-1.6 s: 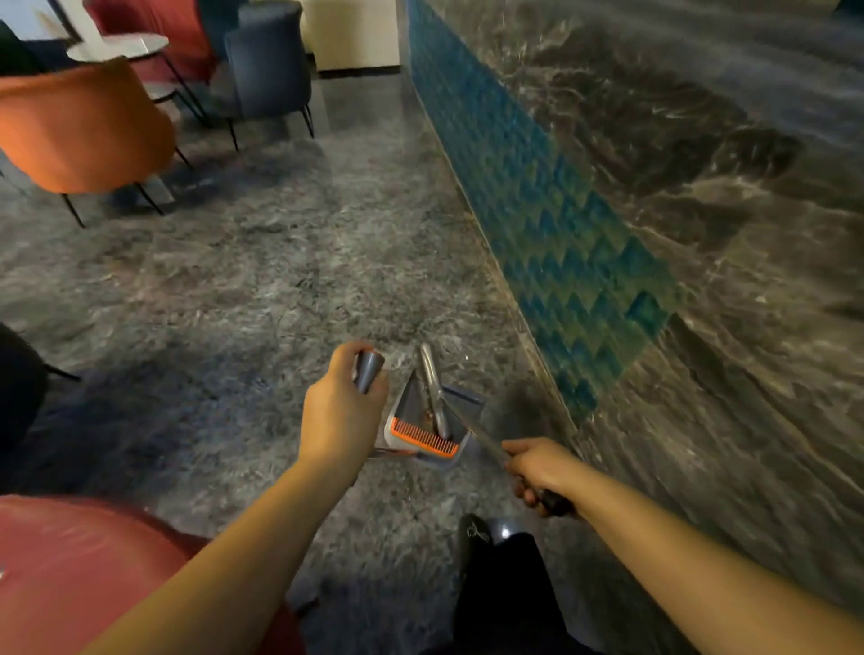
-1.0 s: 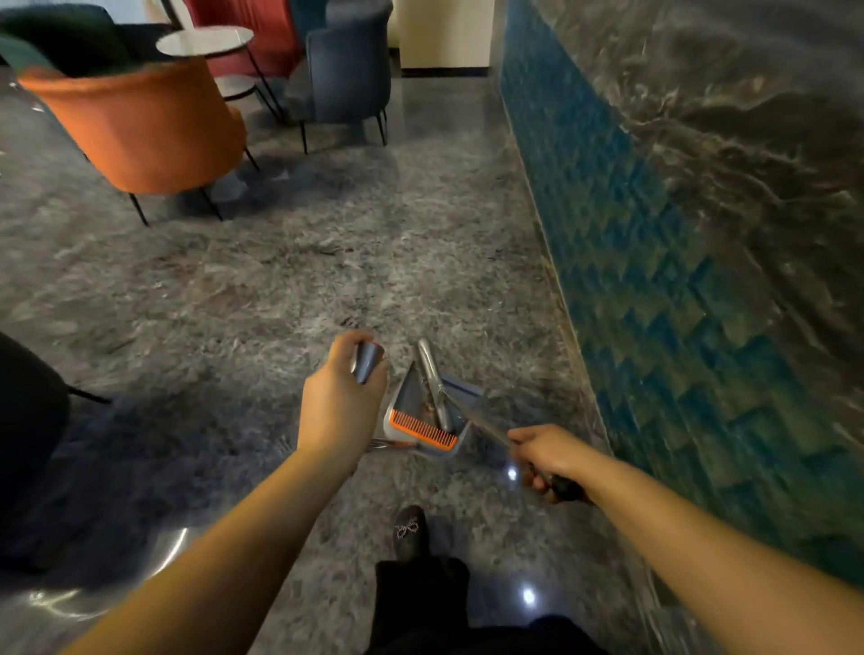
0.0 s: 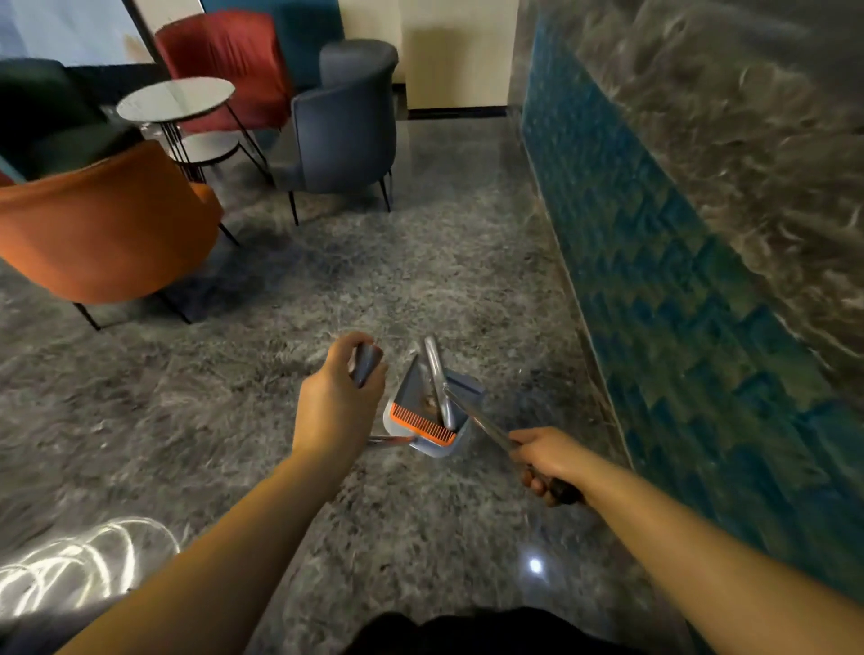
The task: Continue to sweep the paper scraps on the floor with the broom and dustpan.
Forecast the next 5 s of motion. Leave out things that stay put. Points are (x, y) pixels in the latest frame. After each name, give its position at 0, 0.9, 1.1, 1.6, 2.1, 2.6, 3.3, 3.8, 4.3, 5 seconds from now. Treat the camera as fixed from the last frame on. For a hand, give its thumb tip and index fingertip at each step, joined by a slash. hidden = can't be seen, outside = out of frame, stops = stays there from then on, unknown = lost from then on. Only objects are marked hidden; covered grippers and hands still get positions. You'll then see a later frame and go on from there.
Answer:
gray long-handled dustpan with orange comb: (419, 416) (442, 150) (458, 118) (455, 67) (451, 33) (446, 10) outside outside outside outside
gray broom with metal handle: (474, 415) (471, 180) (481, 145) (476, 95) (468, 59) (460, 35) (421, 12) outside outside outside
left hand: (381, 367)/(369, 342) (425, 126)/(420, 112) (440, 99)/(436, 87) (442, 52)/(439, 43) (442, 21)/(439, 12) outside outside outside outside outside
right hand: (514, 454)/(498, 445) (493, 190)/(485, 193) (504, 155)/(493, 157) (495, 101)/(488, 99) (485, 61)/(482, 68) (474, 34)/(473, 42) (434, 11)/(430, 15) outside/(403, 2) outside outside

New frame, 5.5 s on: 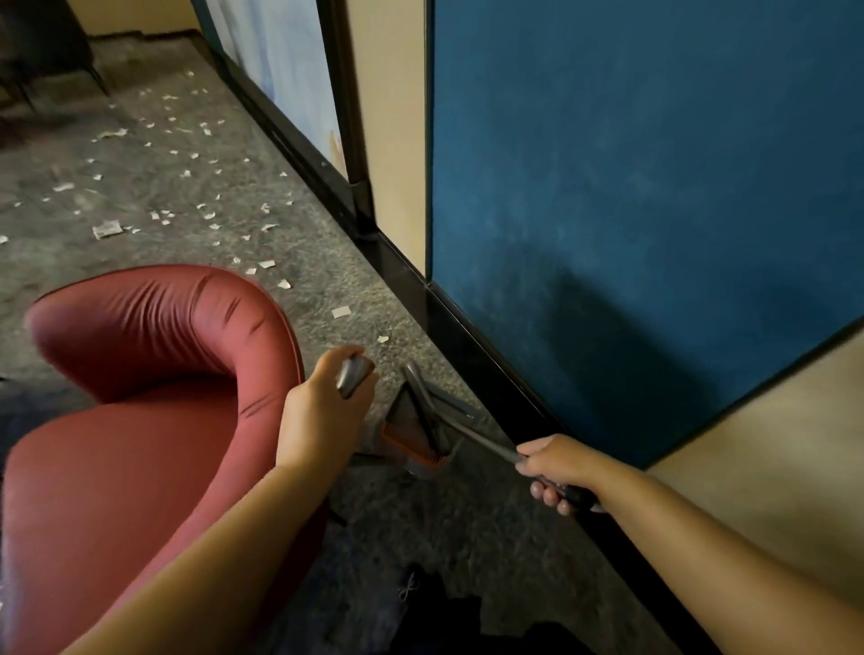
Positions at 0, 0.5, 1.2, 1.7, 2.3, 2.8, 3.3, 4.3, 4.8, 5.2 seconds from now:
gray long-handled dustpan with orange comb: (412, 435) (377, 284) (344, 219) (337, 210) (338, 204) (337, 202) (332, 204) (311, 197) (278, 192) (272, 182)
gray broom with metal handle: (467, 431) (426, 300) (396, 224) (390, 218) (381, 214) (367, 224) (372, 217) (356, 205) (338, 191) (327, 185)
small white paper scrap: (383, 339) (383, 339) (383, 339) (383, 339) (383, 339) (361, 281) (343, 191) hidden hidden hidden
left hand: (374, 373)/(357, 349) (350, 254)/(340, 235) (320, 196)/(310, 188) (314, 190)/(308, 184) (325, 193)/(323, 185) (325, 189)/(321, 181) (320, 191)/(317, 183) (295, 184)/(288, 175) (266, 174)/(261, 165) (252, 170)/(251, 163)
right hand: (519, 464)/(518, 445) (461, 313)/(462, 310) (420, 224)/(421, 228) (408, 219)/(411, 224) (403, 213)/(401, 221) (395, 219)/(392, 227) (392, 217)/(390, 223) (376, 207)/(377, 212) (358, 191)/(358, 198) (345, 183)/(346, 191)

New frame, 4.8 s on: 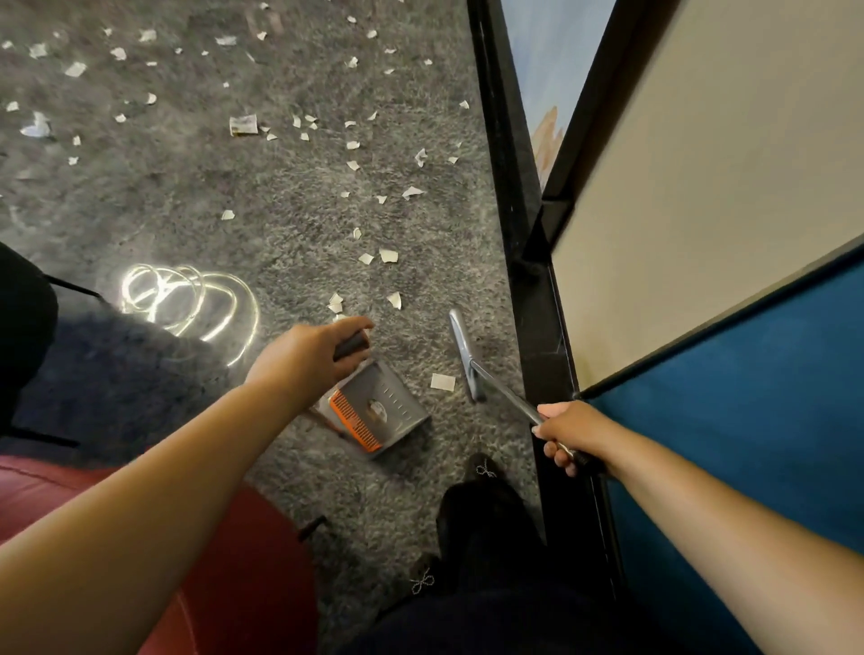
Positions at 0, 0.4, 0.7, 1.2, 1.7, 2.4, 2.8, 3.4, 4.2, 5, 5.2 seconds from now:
gray long-handled dustpan with orange comb: (371, 411) (378, 353) (362, 337) (333, 338) (315, 340) (321, 338) (316, 335) (311, 335) (313, 331) (353, 316) (355, 317)
gray broom with metal handle: (499, 388) (488, 338) (471, 336) (414, 346) (423, 340) (400, 337) (410, 336) (385, 338) (383, 327) (442, 333) (417, 337)
rectangular white paper slip: (443, 382) (443, 382) (443, 382) (443, 382) (443, 382) (403, 370) (397, 367) (383, 356) (397, 323) (412, 326) (374, 329)
left hand: (366, 353)/(367, 317) (350, 313)/(358, 281) (333, 303)/(343, 275) (330, 300)/(341, 271) (314, 296)/(329, 264) (320, 293)/(335, 262) (319, 290)/(334, 258) (305, 290)/(318, 262) (307, 290)/(320, 262) (370, 263)/(379, 238) (367, 270)/(379, 245)
right hand: (537, 432)/(532, 413) (522, 369)/(518, 363) (504, 368)/(507, 351) (455, 376)/(455, 363) (462, 383)/(473, 366) (442, 376)/(449, 361) (434, 376)/(442, 364) (424, 379)/(429, 367) (424, 357)/(429, 353) (467, 367)/(473, 361) (454, 367)/(457, 363)

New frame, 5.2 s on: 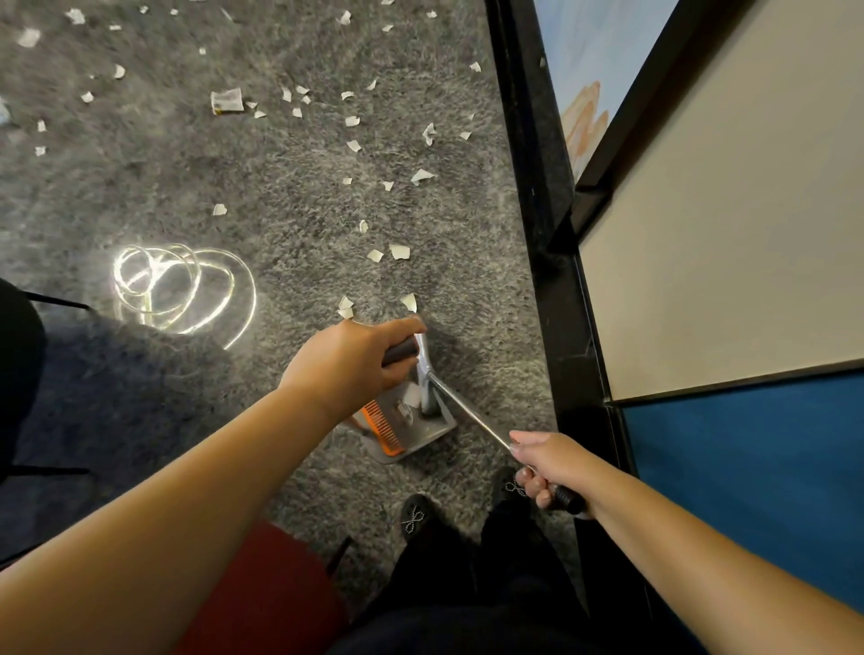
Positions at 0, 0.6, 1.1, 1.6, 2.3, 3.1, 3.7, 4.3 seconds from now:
gray long-handled dustpan with orange comb: (401, 417) (356, 411) (254, 347) (230, 270) (166, 259) (131, 268) (126, 260) (114, 262)
gray broom with metal handle: (462, 404) (448, 365) (427, 295) (379, 254) (266, 285) (278, 253) (294, 239) (216, 275)
rectangular white paper slip: (412, 396) (341, 394) (246, 336) (226, 268) (184, 265) (137, 261) (132, 254) hidden
round white paper scrap: (360, 343) (360, 343) (360, 343) (360, 343) (303, 375) (276, 367) stops
elongated white paper scrap: (357, 327) (357, 327) (357, 327) (357, 327) (303, 355) (283, 348) (281, 348) hidden
tapered white paper scrap: (409, 303) (409, 303) (409, 303) (383, 294) (321, 316) (332, 305) (340, 297) hidden
left hand: (412, 354)/(423, 319) (320, 351)/(318, 309) (220, 280)/(217, 243) (197, 185)/(206, 168) (171, 179)/(177, 151) (131, 190)/(141, 160) (133, 182)/(146, 155) (113, 193)/(126, 164)
right hand: (511, 447)/(509, 431) (501, 410)/(501, 391) (467, 324)/(469, 312) (420, 273)/(412, 276) (313, 295)/(318, 293) (310, 268)/(321, 262) (323, 255)/(331, 253) (263, 279)/(264, 280)

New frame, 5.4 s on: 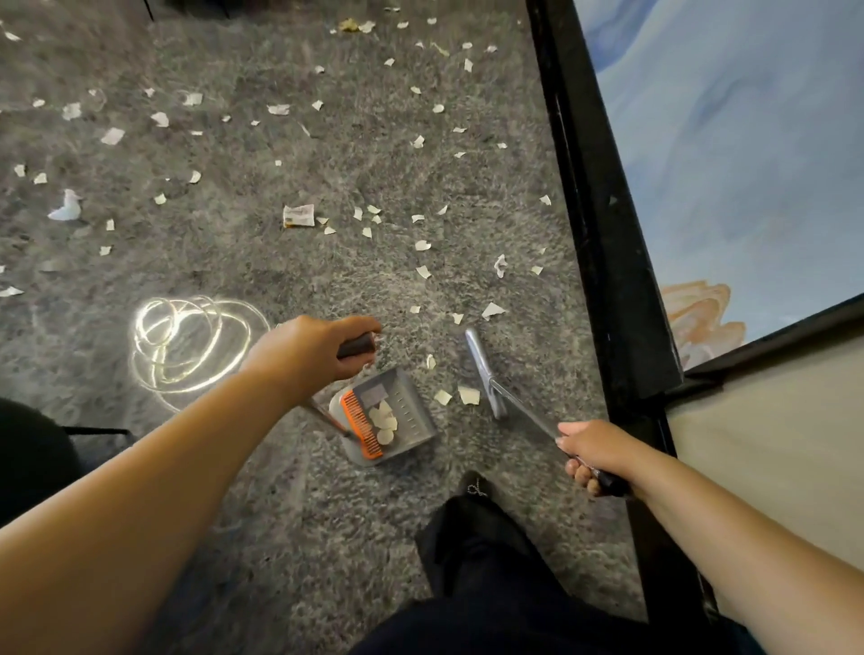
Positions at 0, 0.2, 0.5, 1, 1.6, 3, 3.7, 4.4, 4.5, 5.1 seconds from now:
gray long-handled dustpan with orange comb: (379, 417) (389, 377) (389, 351) (351, 351) (326, 313) (372, 177) (328, 181) (315, 172) (314, 170) (345, 122)
gray broom with metal handle: (513, 400) (521, 376) (491, 370) (404, 388) (429, 335) (456, 236) (387, 234) (378, 235) (371, 230) (438, 170)
rectangular white paper slip: (373, 396) (384, 356) (384, 332) (355, 314) (321, 293) (368, 164) (329, 168) (318, 159) (321, 151) (343, 109)
round white paper scrap: (385, 436) (393, 388) (392, 356) hidden hidden hidden hidden hidden hidden hidden
triangular white paper scrap: (493, 309) (493, 309) (493, 309) (493, 309) (493, 309) (444, 308) (386, 316) (379, 306) hidden hidden
left hand: (370, 353)/(374, 321) (391, 310)/(398, 282) (399, 283)/(406, 259) (371, 283)/(383, 259) (319, 255)/(326, 229) (389, 119)/(401, 106) (338, 138)/(351, 118) (337, 131)/(352, 114) (336, 130)/(350, 111) (347, 73)/(357, 58)
right hand: (560, 439)/(558, 421) (563, 405)/(560, 391) (526, 401)/(521, 389) (448, 415)/(442, 406) (459, 367)/(467, 360) (469, 259)/(472, 268) (412, 251)/(416, 260) (403, 255)/(413, 259) (400, 252)/(406, 256) (456, 188)/(467, 191)

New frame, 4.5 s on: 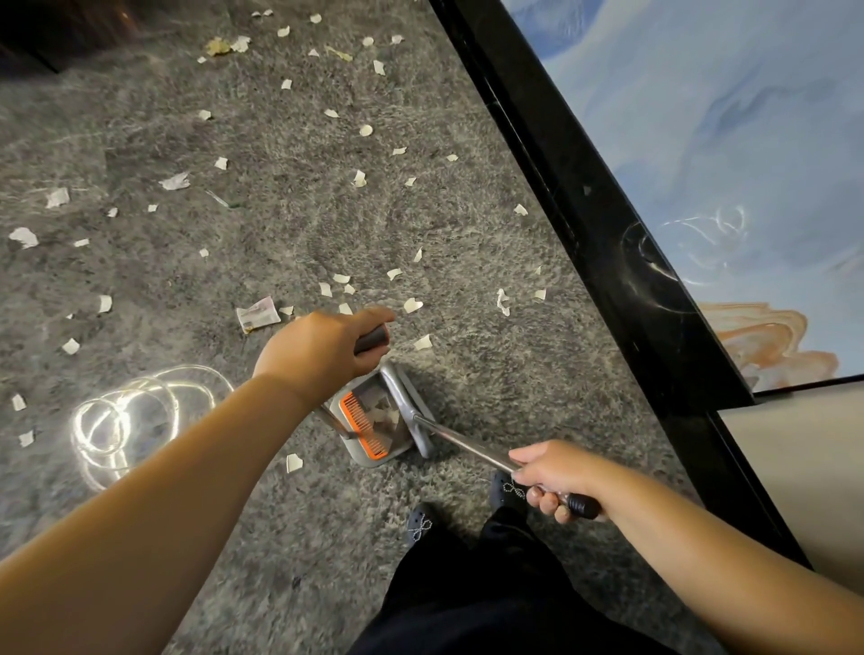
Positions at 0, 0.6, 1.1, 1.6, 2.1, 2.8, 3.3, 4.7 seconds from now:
gray long-handled dustpan with orange comb: (375, 417) (377, 315) (369, 237) (337, 234) (390, 208) (527, 162) (550, 145) (487, 97)
gray broom with metal handle: (451, 435) (494, 312) (461, 268) (401, 279) (474, 251) (629, 209) (626, 206) (553, 147)
rectangular white paper slip: (371, 381) (367, 297) (363, 219) hidden hidden hidden hidden hidden
left hand: (381, 346)/(388, 309) (356, 245)/(360, 216) (373, 177)/(382, 154) (343, 166)/(353, 142) (385, 150)/(398, 128) (553, 114)/(567, 96) (558, 99)/(573, 82) (475, 65)/(482, 40)
right hand: (517, 475)/(507, 453) (539, 346)/(537, 329) (499, 282)/(494, 276) (454, 299)/(449, 295) (505, 285)/(509, 281) (660, 234)/(657, 238) (654, 229)/(641, 233) (582, 170)/(575, 172)

